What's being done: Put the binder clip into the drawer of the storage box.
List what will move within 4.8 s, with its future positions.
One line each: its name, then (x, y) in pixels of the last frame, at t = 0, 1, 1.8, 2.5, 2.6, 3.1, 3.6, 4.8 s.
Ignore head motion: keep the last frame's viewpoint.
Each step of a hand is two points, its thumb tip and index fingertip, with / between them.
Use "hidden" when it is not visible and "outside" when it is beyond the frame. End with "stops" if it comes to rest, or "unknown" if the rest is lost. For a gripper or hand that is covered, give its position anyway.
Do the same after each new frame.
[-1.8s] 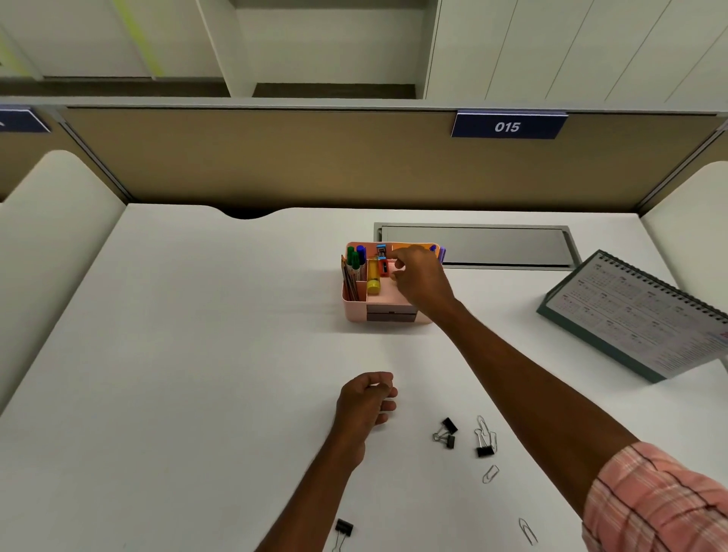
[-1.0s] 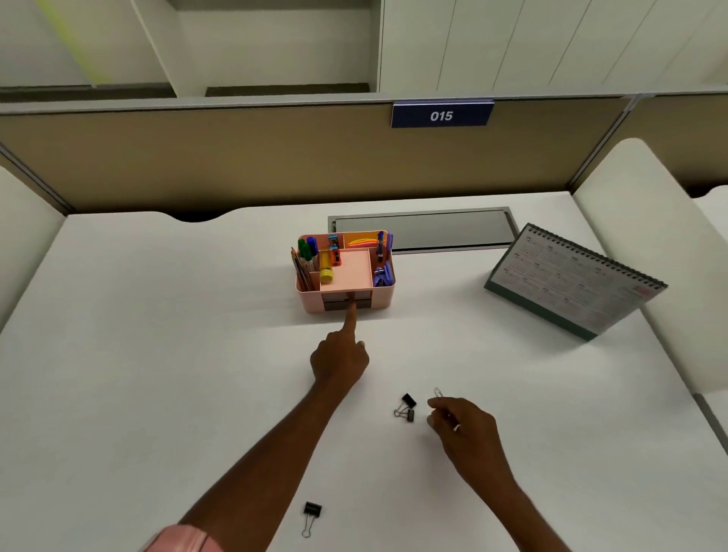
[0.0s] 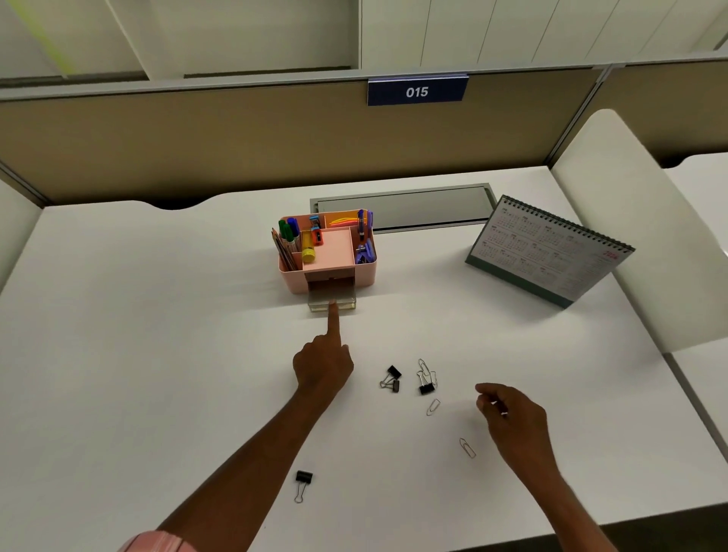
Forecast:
black binder clip: (304, 479) (309, 478) (350, 361) (334, 294) stops
small black binder clip: (395, 386) (395, 386) (395, 386) hidden hidden hidden (385, 384) (335, 297)
left hand: (345, 343)/(328, 299) (324, 482)/(301, 462) (356, 365)/(351, 352) (338, 294)/(336, 287) (338, 295)/(338, 290) (340, 290)/(334, 291) (346, 345)/(349, 343) (381, 372)/(374, 375)
right hand: (483, 401)/(475, 389) (432, 428)/(427, 425) (398, 400)/(391, 386) (413, 418)/(396, 405) (414, 417)/(396, 405) (419, 427)/(396, 409) (398, 390)/(385, 384) (339, 298)/(339, 296)

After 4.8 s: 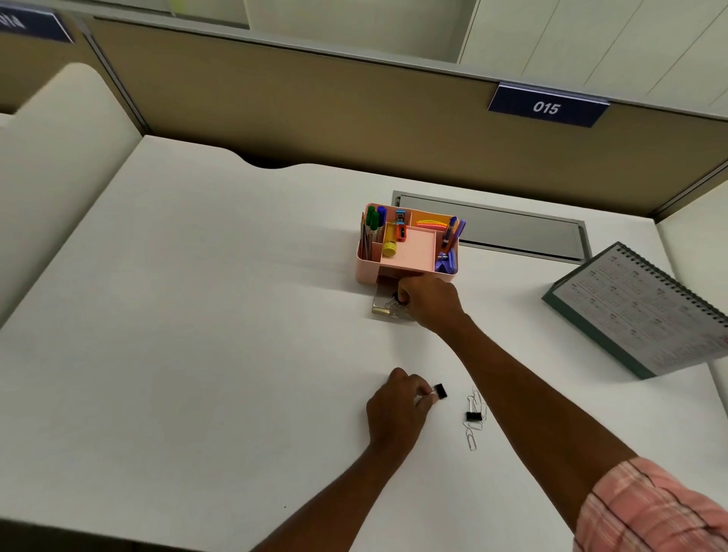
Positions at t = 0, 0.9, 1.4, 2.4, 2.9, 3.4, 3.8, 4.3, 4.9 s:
black binder clip: (439, 392) (438, 389) (431, 381) (392, 298) stops
black binder clip: (473, 417) (473, 417) (473, 417) (473, 417) (473, 417) (470, 416) (470, 396) (400, 298) (411, 304)
left hand: (435, 388)/(425, 389) (433, 393)/(425, 392) (433, 392)/(424, 390) (387, 298)/(385, 294) (387, 295)/(375, 292) (386, 294)/(377, 293) (382, 295)/(374, 287) (378, 319)/(373, 297) (369, 324)/(365, 303)
right hand: (405, 300)/(406, 298) (456, 379)/(451, 371) (448, 390)/(440, 380) (486, 410)/(484, 401) (492, 419)/(488, 407) (469, 421)/(473, 414) (474, 404)/(472, 394) (409, 305)/(406, 297) (413, 302)/(413, 293)

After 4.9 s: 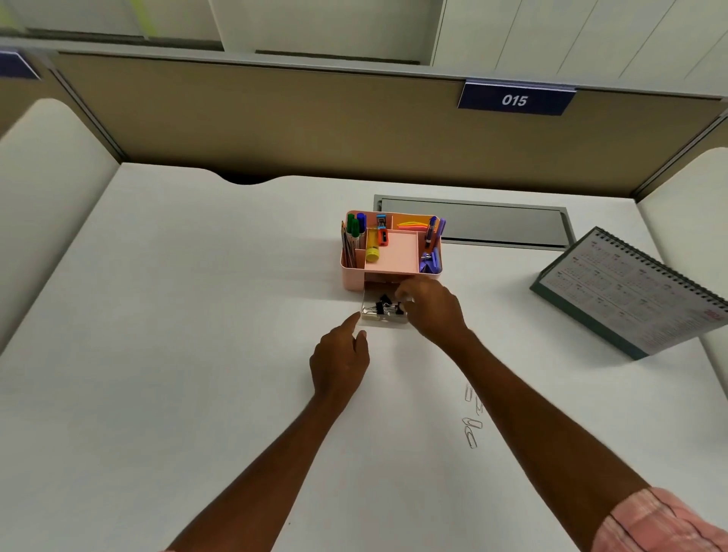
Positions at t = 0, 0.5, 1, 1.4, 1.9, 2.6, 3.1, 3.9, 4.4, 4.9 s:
lower translucent drawer: (382, 308) (387, 308) (389, 286) (389, 285) (401, 283) (401, 283) (401, 283) hidden hidden hidden
upper translucent drawer: (384, 278) (384, 278) (384, 278) (384, 278) (384, 278) (393, 280) (392, 281) (392, 292) (392, 294) (388, 297)
left hand: (359, 331)/(353, 311) (368, 325)/(368, 317) (361, 301)/(368, 299) (362, 294)/(366, 292) (360, 295)/(362, 294) (369, 291)/(370, 260) (374, 297)/(370, 261) (365, 301)/(371, 264) (369, 298)/(372, 264) (381, 324)/(390, 304)
right hand: (402, 304)/(401, 296) (407, 329)/(406, 321) (402, 305)/(408, 300) (400, 302)/(405, 291) (395, 301)/(398, 296) (376, 299)/(384, 287) (374, 292)/(374, 282) (384, 299)/(381, 310) (380, 301)/(373, 311) (398, 334)/(393, 337)

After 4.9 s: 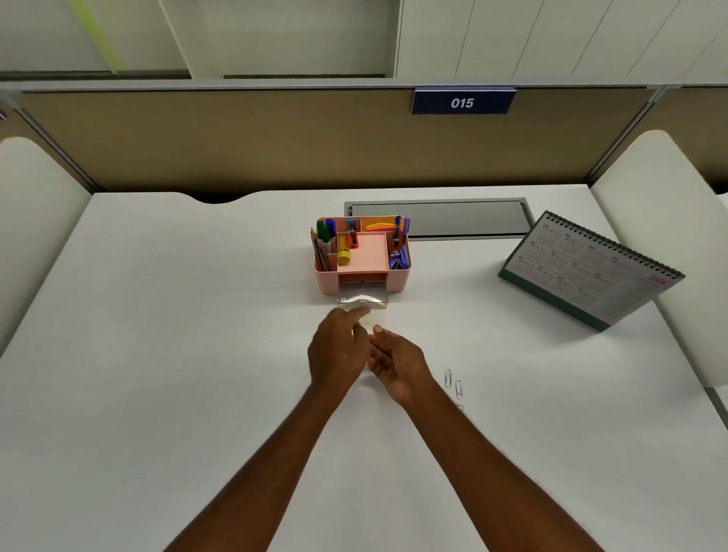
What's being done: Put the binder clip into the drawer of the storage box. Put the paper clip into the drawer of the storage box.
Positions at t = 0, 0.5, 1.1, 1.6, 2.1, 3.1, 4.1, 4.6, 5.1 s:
silver paper clip: (460, 406) (460, 406) (460, 406) (456, 407) (455, 405) (452, 402) (454, 397) (379, 283) (369, 291)
silver paper clip: hidden hidden (458, 423) (458, 423) (456, 417) (429, 367) (380, 291) hidden hidden
left hand: (355, 322)/(363, 302) (408, 402)/(421, 388) (464, 427)/(441, 410) (424, 416)/(427, 415) (432, 420)/(425, 425) (405, 368)/(403, 369) (362, 271)/(354, 275) (458, 375)/(437, 360) (450, 393)/(440, 385)
right hand: (373, 330)/(370, 333) (420, 401)/(411, 393) (481, 429)/(474, 421) (466, 413)/(464, 409) (480, 445)/(468, 438) (470, 428)/(469, 423) (463, 403)/(464, 409) (381, 281)/(383, 279) (373, 290)/(376, 285)

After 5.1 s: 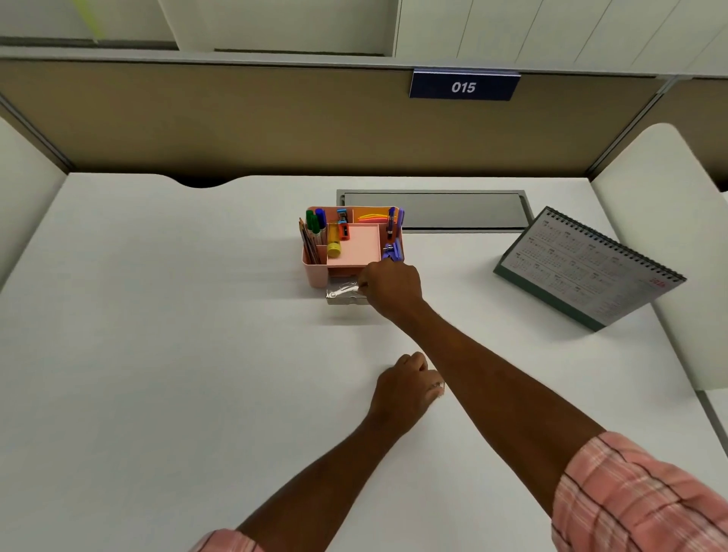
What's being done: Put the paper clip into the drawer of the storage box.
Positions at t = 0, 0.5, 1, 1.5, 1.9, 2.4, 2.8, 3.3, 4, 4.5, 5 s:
silver paper clip: (437, 378) (437, 378) (437, 378) hidden hidden hidden (393, 316) hidden hidden hidden hidden
silver paper clip: (441, 388) (415, 386) (404, 391) hidden hidden hidden hidden hidden hidden hidden (362, 294)
left hand: (440, 392)/(430, 385) (411, 377)/(422, 373) (403, 396)/(397, 394) (385, 431)/(389, 419) (383, 447)/(393, 424) (375, 436)/(389, 423) (370, 437)/(387, 425) (366, 408)/(384, 426) (360, 444)/(383, 427) (378, 426)/(390, 413) (358, 294)/(355, 295)
right hand: (364, 285)/(367, 280) (410, 300)/(410, 299) (434, 379)/(431, 371) (446, 399)/(437, 399) (448, 412)/(437, 409) (428, 385)/(432, 390) (395, 317)/(393, 317) (365, 289)/(368, 275) (425, 383)/(422, 385) (417, 397)/(418, 402) (411, 387)/(420, 392)

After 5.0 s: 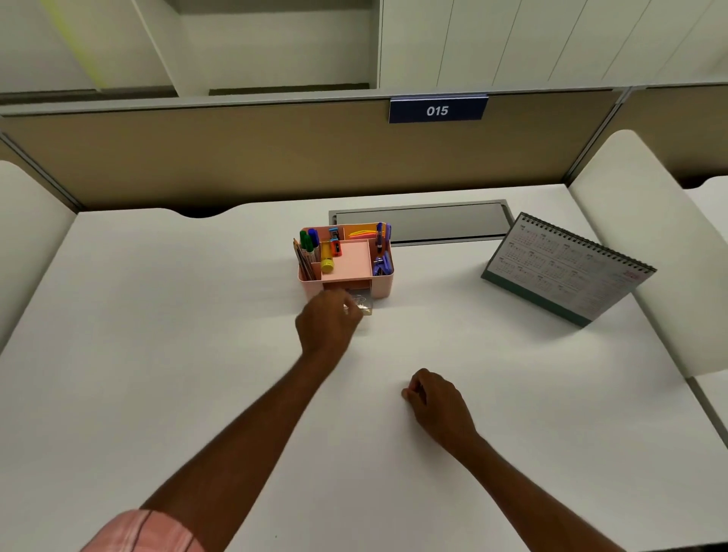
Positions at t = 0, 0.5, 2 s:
upper translucent drawer: (359, 303) (359, 303) (346, 284)
left hand: (352, 304)/(349, 306) (330, 287)/(329, 297) (274, 283)/(315, 288)
right hand: (409, 391)/(418, 395) (408, 391)/(415, 393) (383, 271)/(369, 281)

